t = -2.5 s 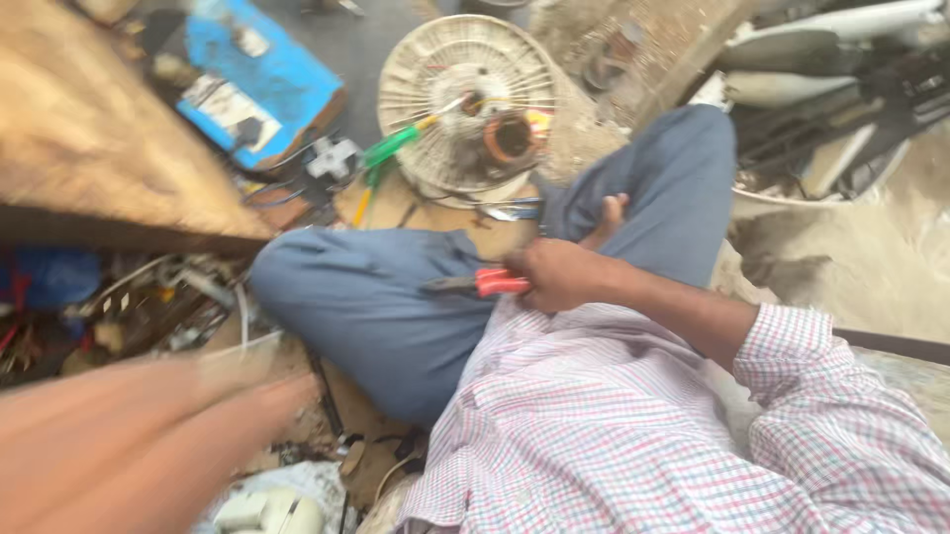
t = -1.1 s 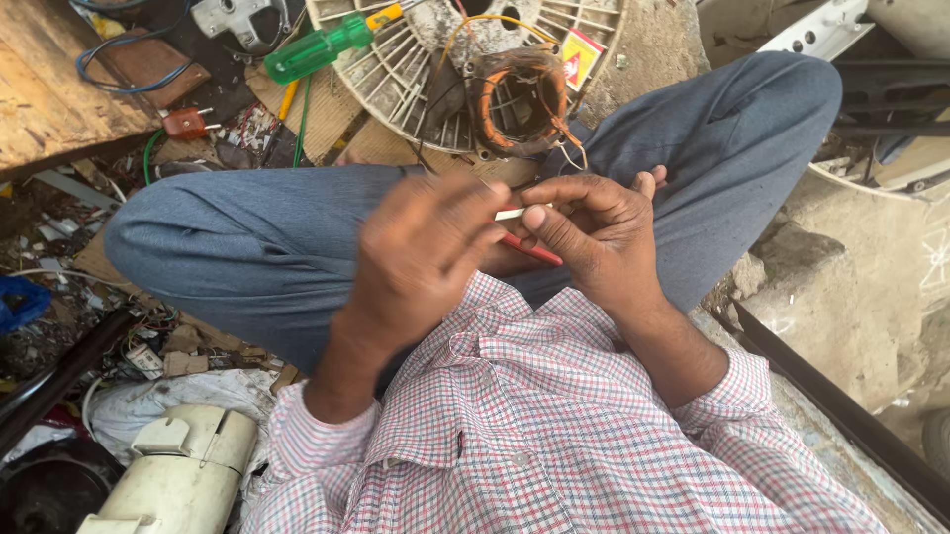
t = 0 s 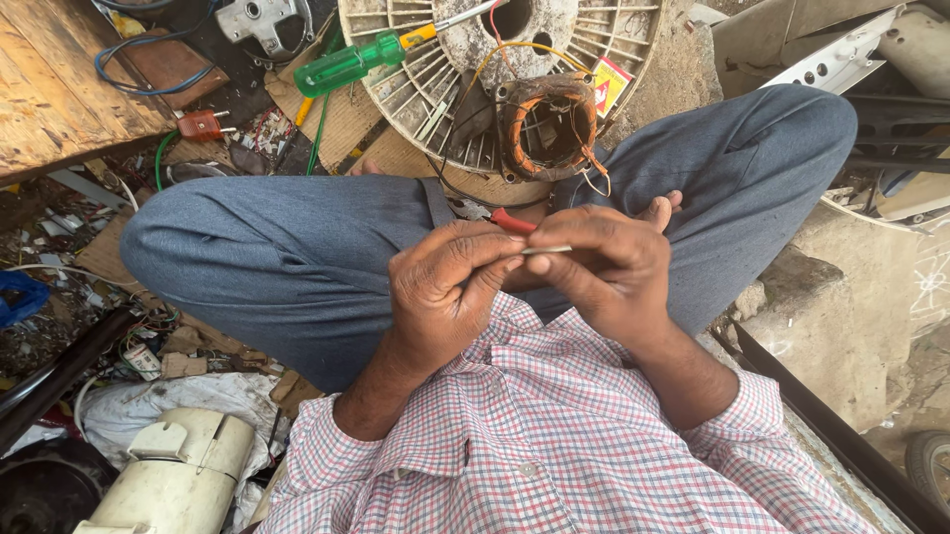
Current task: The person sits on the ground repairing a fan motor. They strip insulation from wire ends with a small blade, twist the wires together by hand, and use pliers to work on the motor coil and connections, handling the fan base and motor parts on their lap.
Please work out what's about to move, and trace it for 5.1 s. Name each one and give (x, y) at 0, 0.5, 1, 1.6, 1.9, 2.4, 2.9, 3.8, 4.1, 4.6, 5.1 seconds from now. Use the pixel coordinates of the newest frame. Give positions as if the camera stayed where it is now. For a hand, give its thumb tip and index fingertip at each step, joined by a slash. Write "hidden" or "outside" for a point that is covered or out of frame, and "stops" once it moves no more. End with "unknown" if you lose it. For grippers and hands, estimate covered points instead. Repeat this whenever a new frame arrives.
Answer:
white insulating sleeve: (546, 249) (587, 239) (564, 246) (471, 245) (478, 279) (503, 273) hidden hidden hidden (528, 188) (532, 187)
thin dark wire: (448, 141) (448, 141) (443, 149) (456, 190) (468, 209) (501, 247) hidden hidden hidden (520, 186) (520, 188)
left hand: (518, 255)/(515, 237) (447, 204)/(443, 195) (458, 173)/(431, 151) (461, 208)/(444, 162) (465, 230)/(431, 164) (492, 233)/(497, 221) (461, 208)/(465, 207) (428, 160)/(425, 158) (468, 180)/(474, 172) (502, 188)/(500, 172) (506, 187)/(503, 173)
right hand: (542, 270)/(543, 241) (578, 245)/(579, 229) (580, 235)/(581, 222) (485, 231)/(469, 221) (476, 261)/(466, 254) (508, 261)/(500, 245) (478, 239)/(489, 217) (463, 195)/(473, 176) (500, 201)/(505, 180) (537, 203)/(538, 181) (543, 197)/(546, 177)

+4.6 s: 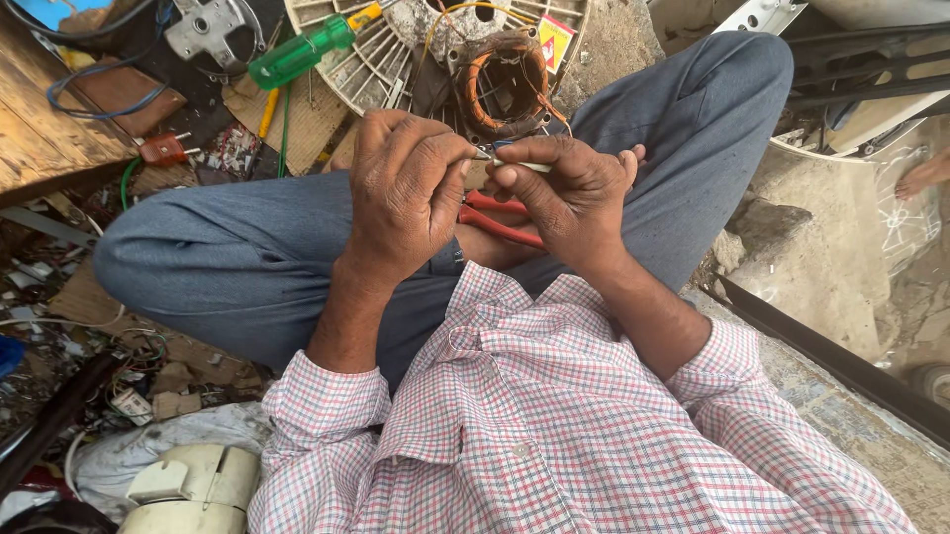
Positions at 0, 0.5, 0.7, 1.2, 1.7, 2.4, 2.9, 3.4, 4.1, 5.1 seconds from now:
white insulating sleeve: (496, 160) (500, 158) (497, 156) (496, 156) (489, 156) (470, 152) (468, 151) (470, 150) (458, 145) (351, 130)
thin dark wire: (487, 153) (488, 155) (487, 156) (488, 156) (464, 148) (428, 136) (425, 139) hidden hidden (419, 95)
left hand: (471, 162)/(466, 145) (475, 160)/(469, 146) (477, 161)/(472, 145) (484, 162)/(478, 147) (482, 157)/(475, 146) (465, 159)/(455, 139) (460, 155)/(456, 139) (462, 149)/(447, 140) (461, 161)/(431, 119) (370, 133)/(349, 121)
right hand: (507, 174)/(504, 152) (512, 166)/(511, 146) (511, 159)/(511, 147) (510, 162)/(512, 147) (497, 168)/(506, 151) (483, 182)/(489, 156) (487, 172)/(489, 153) (484, 165)/(491, 148) (479, 184)/(487, 159) (480, 81)/(477, 68)

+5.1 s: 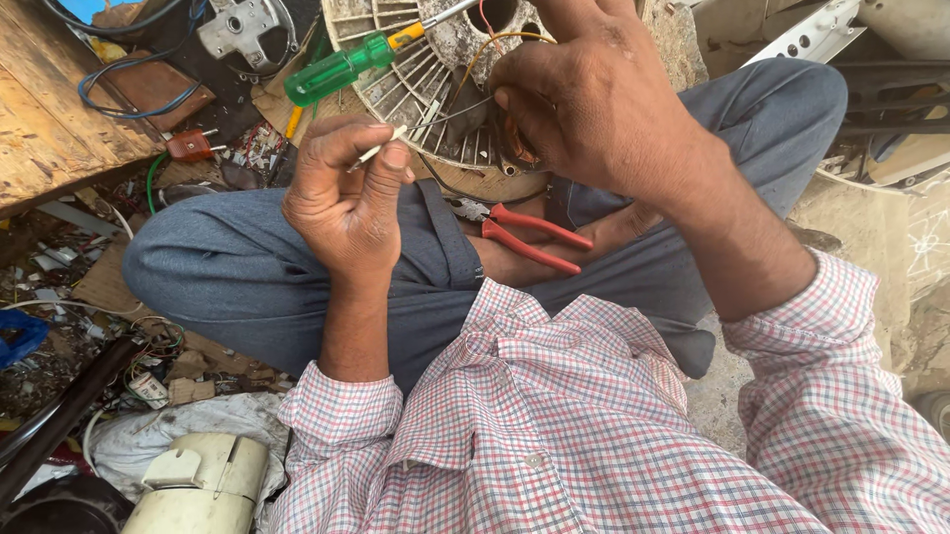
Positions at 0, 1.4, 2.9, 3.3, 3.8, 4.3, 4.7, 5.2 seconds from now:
white insulating sleeve: (382, 144) (372, 135) (369, 113) (363, 106) (368, 109) (374, 109) (375, 108) (456, 96)
thin dark wire: (453, 113) (443, 112) (447, 93) (439, 103) (440, 107) (443, 108) (445, 104) (404, 109)
left hand: (400, 147)/(380, 134) (387, 134)/(370, 123) (401, 97)/(381, 92) (373, 111)/(371, 95) (389, 111)/(379, 95) (395, 113)/(388, 99) (399, 111)/(391, 97) (471, 102)/(459, 87)
right hand: (517, 103)/(516, 89) (515, 85)/(516, 82) (514, 86)/(514, 83) (511, 86)/(511, 83) stops

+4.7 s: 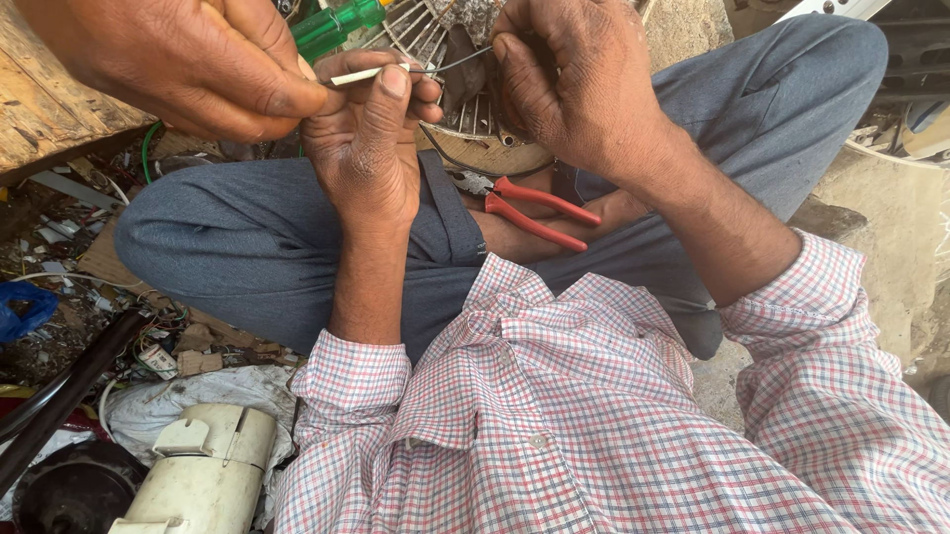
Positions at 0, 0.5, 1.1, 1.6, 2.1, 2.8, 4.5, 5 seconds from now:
white insulating sleeve: (370, 73) (456, 60) (455, 64) (455, 68) (456, 68) (434, 63) (428, 71) (471, 162)
thin dark wire: (444, 68) (401, 74) (394, 77) (393, 77) (394, 76) (375, 67) (347, 89) (358, 190)
left hand: (396, 76)/(387, 61) (473, 66)/(460, 49) (460, 72)/(454, 54) (458, 77)/(453, 56) (458, 77)/(453, 56) (436, 70)/(433, 55) (386, 74)/(391, 51) (431, 172)/(439, 147)
right hand: (514, 39)/(515, 46) (508, 45)/(517, 49) (514, 45)/(512, 56) (558, 24)/(542, 23) (508, 52)/(500, 55) (508, 63)/(501, 54) (429, 68)/(427, 68) (504, 184)/(516, 138)

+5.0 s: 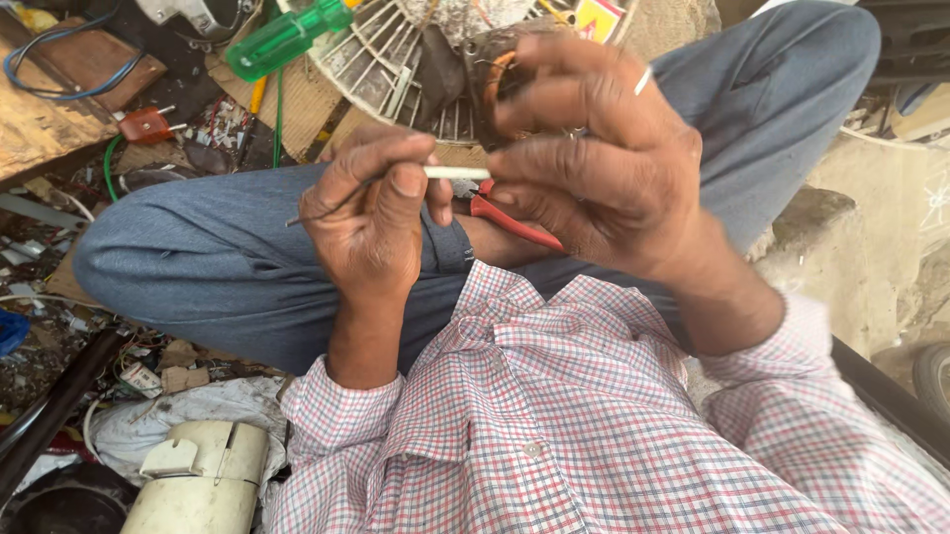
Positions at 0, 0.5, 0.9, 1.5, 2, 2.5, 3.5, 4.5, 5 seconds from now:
white insulating sleeve: (453, 172) (486, 215) (507, 224) hidden hidden hidden hidden hidden hidden
white insulating sleeve: (643, 80) (633, 143) (621, 151) (628, 143) hidden hidden hidden hidden hidden
thin dark wire: (334, 208) (395, 239) hidden hidden hidden hidden hidden hidden hidden
left hand: (412, 182)/(418, 155) (444, 219)/(455, 197) (509, 263)/(485, 216) (511, 226)/(499, 206) (480, 245)/(471, 231) (503, 160)/(495, 151) (516, 79)/(504, 63) (532, 65)/(528, 35) (537, 61)/(534, 29)
right hand: (488, 195)/(498, 148) (521, 215)/(533, 192) (527, 225)/(532, 205) (521, 222)/(525, 191) (635, 183)/(644, 190) (549, 153)/(559, 140) (510, 79)/(506, 50) (579, 16)/(601, 14) outside/(595, 7)

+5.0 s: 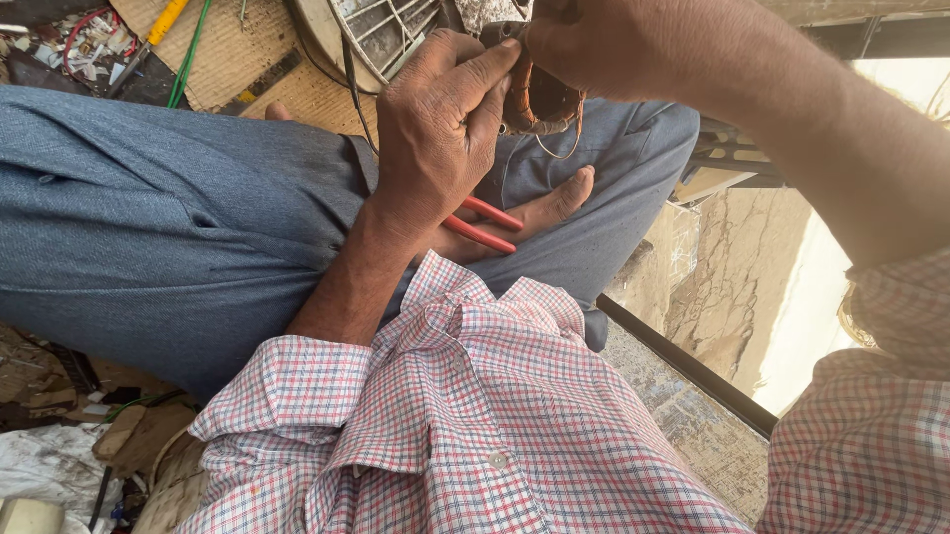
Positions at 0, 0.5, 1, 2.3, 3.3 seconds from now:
right hand: (534, 24)/(553, 44) (581, 67)/(555, 37) (591, 63)/(560, 37) unknown

